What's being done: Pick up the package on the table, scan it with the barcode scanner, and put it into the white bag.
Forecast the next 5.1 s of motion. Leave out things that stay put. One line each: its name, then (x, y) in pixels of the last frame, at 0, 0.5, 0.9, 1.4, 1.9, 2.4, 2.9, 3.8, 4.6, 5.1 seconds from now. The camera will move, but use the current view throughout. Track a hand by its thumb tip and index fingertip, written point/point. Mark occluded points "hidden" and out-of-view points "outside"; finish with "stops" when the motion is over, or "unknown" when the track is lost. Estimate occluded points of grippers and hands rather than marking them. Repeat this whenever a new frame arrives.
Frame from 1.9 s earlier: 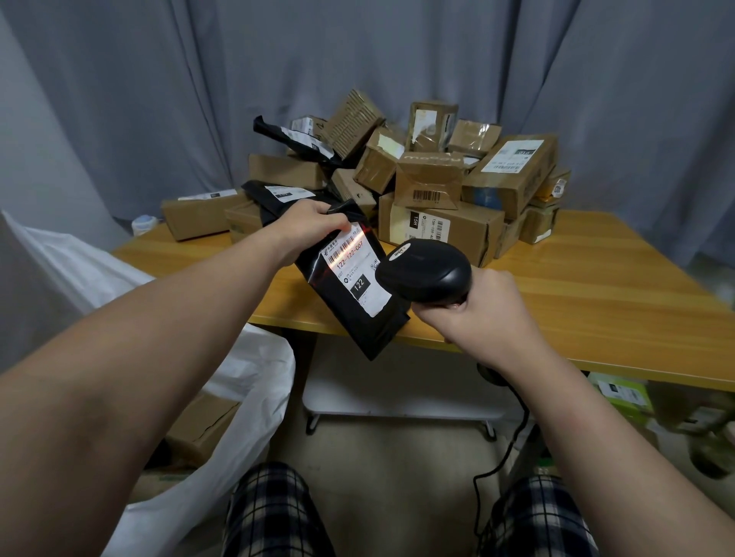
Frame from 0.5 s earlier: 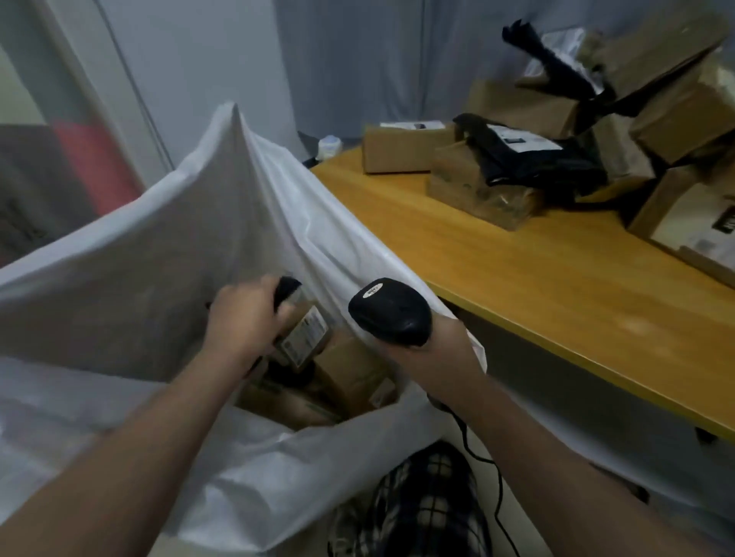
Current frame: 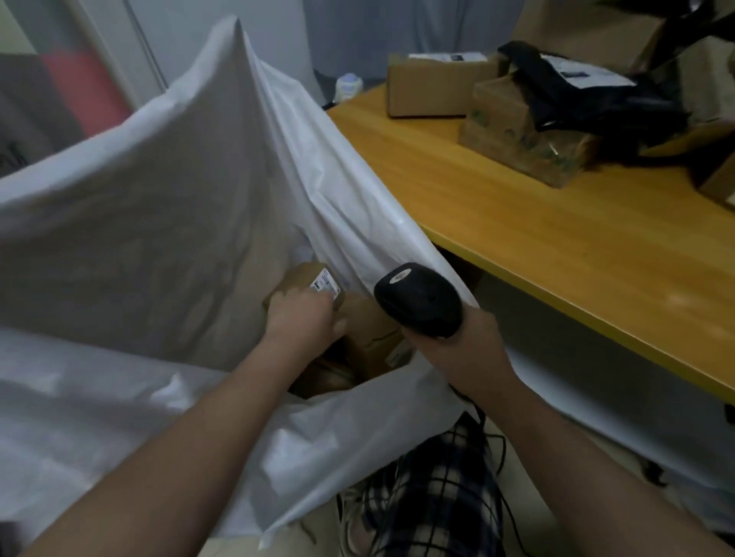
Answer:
black barcode scanner: (419, 301) outside outside outside outside outside outside outside (401, 303) (391, 309)
black mailer labeled 102: (591, 87) (591, 87) (611, 73) (714, 140) outside outside outside outside (327, 385) (286, 382)
left hand: (346, 314)/(322, 301) (624, 192)/(602, 166) (602, 124)/(616, 79) (656, 209)/(689, 184) (719, 262)/(675, 250) outside (727, 278)/outside (730, 253)/(725, 221) (305, 408)/(299, 402) (256, 387)/(244, 370)
right hand: (402, 324)/(422, 321) outside outside outside outside outside outside outside (378, 325)/(394, 334) (369, 327)/(389, 342)

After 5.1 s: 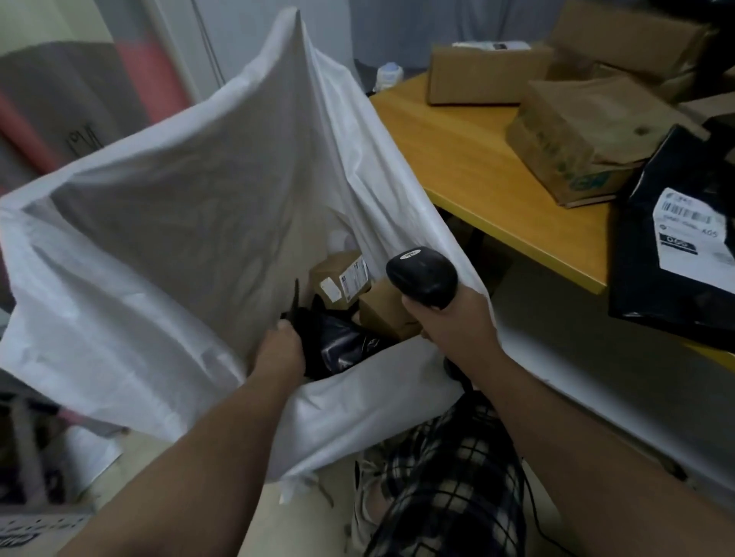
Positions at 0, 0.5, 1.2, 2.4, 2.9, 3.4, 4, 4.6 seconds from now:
black barcode scanner: (423, 278) (643, 284) outside outside outside (569, 274) (467, 243) outside
black mailer labeled 102: (322, 342) (377, 377) (377, 377) (377, 377) (377, 377) (377, 377) (377, 377) hidden
black mailer labeled 060: (683, 243) (683, 243) (731, 240) outside outside (436, 187) (378, 278) hidden
worn cardboard box with green print: (591, 138) (591, 138) (591, 138) (591, 138) (591, 138) (591, 138) (591, 138) (618, 132)
left hand: (293, 348)/(283, 332) (533, 277)/(522, 253) (701, 263)/(687, 240) outside outside (402, 233)/(396, 235) (368, 262)/(367, 248) (628, 185)/(598, 146)
right hand: (402, 294)/(419, 308) (595, 300)/(604, 304) outside outside outside (526, 298)/(553, 284) (441, 261)/(462, 246) (719, 231)/(727, 233)

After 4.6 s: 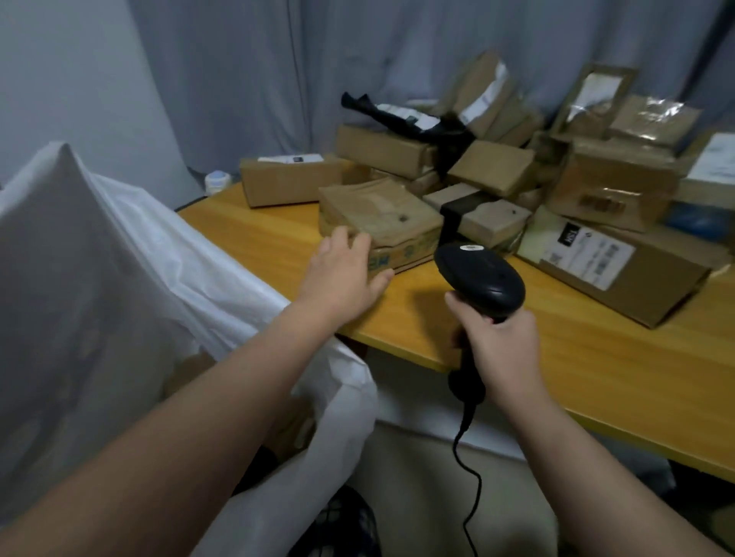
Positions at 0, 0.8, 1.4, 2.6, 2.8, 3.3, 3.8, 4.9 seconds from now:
black barcode scanner: (481, 281) (569, 341) (715, 405) (684, 364) (681, 354) (687, 363) (675, 388) (320, 365)
worn cardboard box with green print: (381, 224) (444, 300) (540, 282) (561, 293) (560, 297) (556, 291) (556, 293) (172, 368)
left hand: (392, 265)/(368, 237) (452, 363)/(429, 305) (511, 314)/(458, 253) (555, 233)/(526, 192) (574, 239)/(545, 205) (544, 247)/(531, 197) (536, 245)/(532, 201) (190, 411)/(113, 374)
right hand: (445, 295)/(454, 293) (522, 350)/(533, 349) (644, 412)/(664, 403) (620, 381)/(646, 365) (626, 374)/(636, 352) (629, 379)/(647, 378) (623, 404)/(629, 403) (303, 390)/(320, 384)

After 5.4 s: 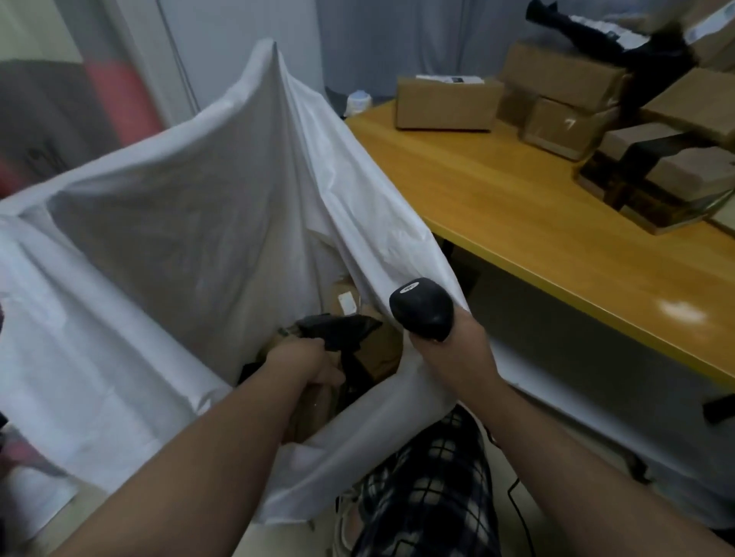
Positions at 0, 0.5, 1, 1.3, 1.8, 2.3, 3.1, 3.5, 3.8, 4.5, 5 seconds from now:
black barcode scanner: (423, 309) (469, 292) outside outside outside outside outside outside outside outside (633, 221)
worn cardboard box with green print: (305, 396) (317, 370) stops
small cardboard box with black tape: (657, 175) (657, 175) (657, 175) (676, 165) (715, 225) outside outside outside (725, 247) outside (513, 169)
left hand: (342, 379)/(317, 345) (383, 289)/(370, 275) (699, 222)/(685, 176) (721, 206)/(707, 150) outside/(700, 209) outside/(727, 232) outside outside/(655, 198) (702, 299)/(638, 223) (706, 297)/(635, 223) (502, 245)/(453, 196)
right hand: (411, 324)/(419, 308) (450, 309)/(467, 306) outside outside outside outside outside outside outside outside (578, 250)/(581, 262)

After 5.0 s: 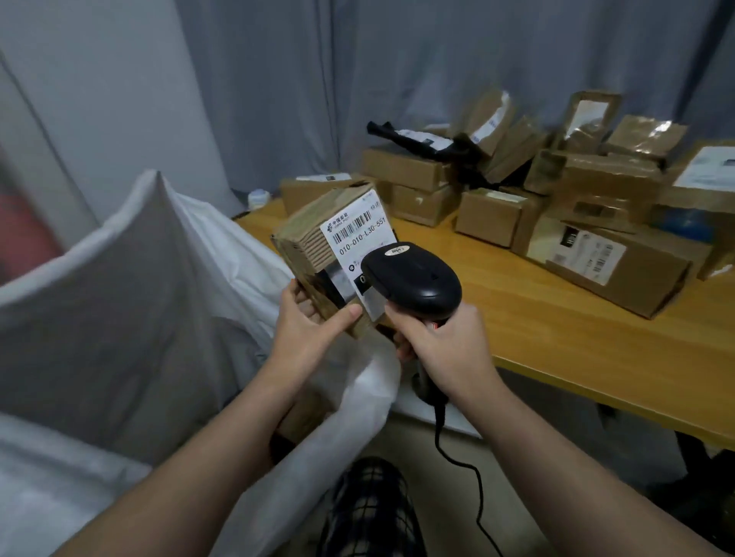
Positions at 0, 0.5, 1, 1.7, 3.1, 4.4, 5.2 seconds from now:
black barcode scanner: (412, 281) (287, 333) (394, 296) (696, 257) (631, 353) (570, 226) (301, 316)
small cardboard box with black tape: (339, 255) (221, 343) (244, 364) stops
taped cardboard box with white lettering: (603, 193) (603, 193) (603, 193) (587, 191) (520, 297) (477, 265) (205, 345)
left hand: (354, 309)/(313, 277) (229, 373)/(181, 352) (326, 312)/(314, 281) (573, 216)/(623, 156) (538, 327)/(519, 251) (493, 247)/(442, 229) (217, 363)/(170, 325)
right hand: (383, 307)/(392, 315) (273, 347)/(297, 362) (375, 313)/(383, 322) (658, 265)/(667, 280) (589, 366)/(600, 379) (543, 253)/(551, 272) (291, 337)/(312, 347)

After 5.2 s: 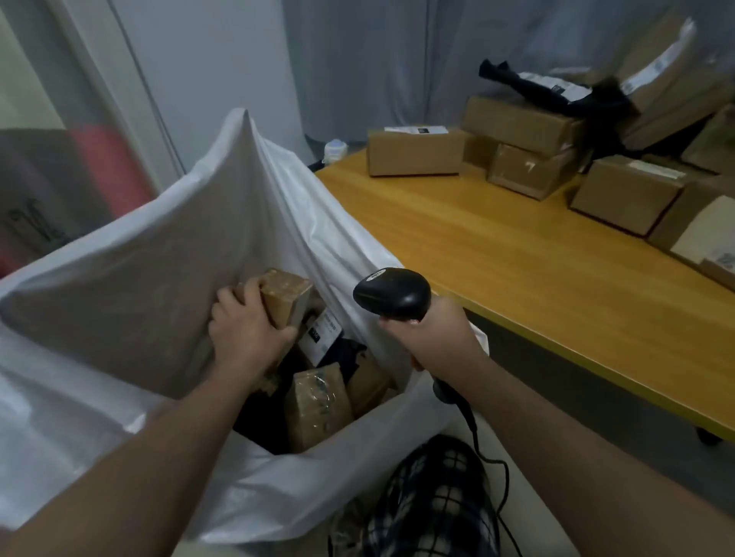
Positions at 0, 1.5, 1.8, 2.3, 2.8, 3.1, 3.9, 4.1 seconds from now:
black barcode scanner: (394, 295) (593, 269) outside outside outside outside outside outside
long cardboard box with yellow note: (701, 230) (701, 230) (701, 230) outside outside outside outside outside
left hand: (294, 327)/(252, 281) (541, 256)/(505, 287) (698, 252)/(667, 245) outside outside outside (728, 265)/(620, 226) (695, 274)/(596, 238)
right hand: (382, 317)/(403, 332) (565, 318)/(574, 310) outside outside outside outside outside outside

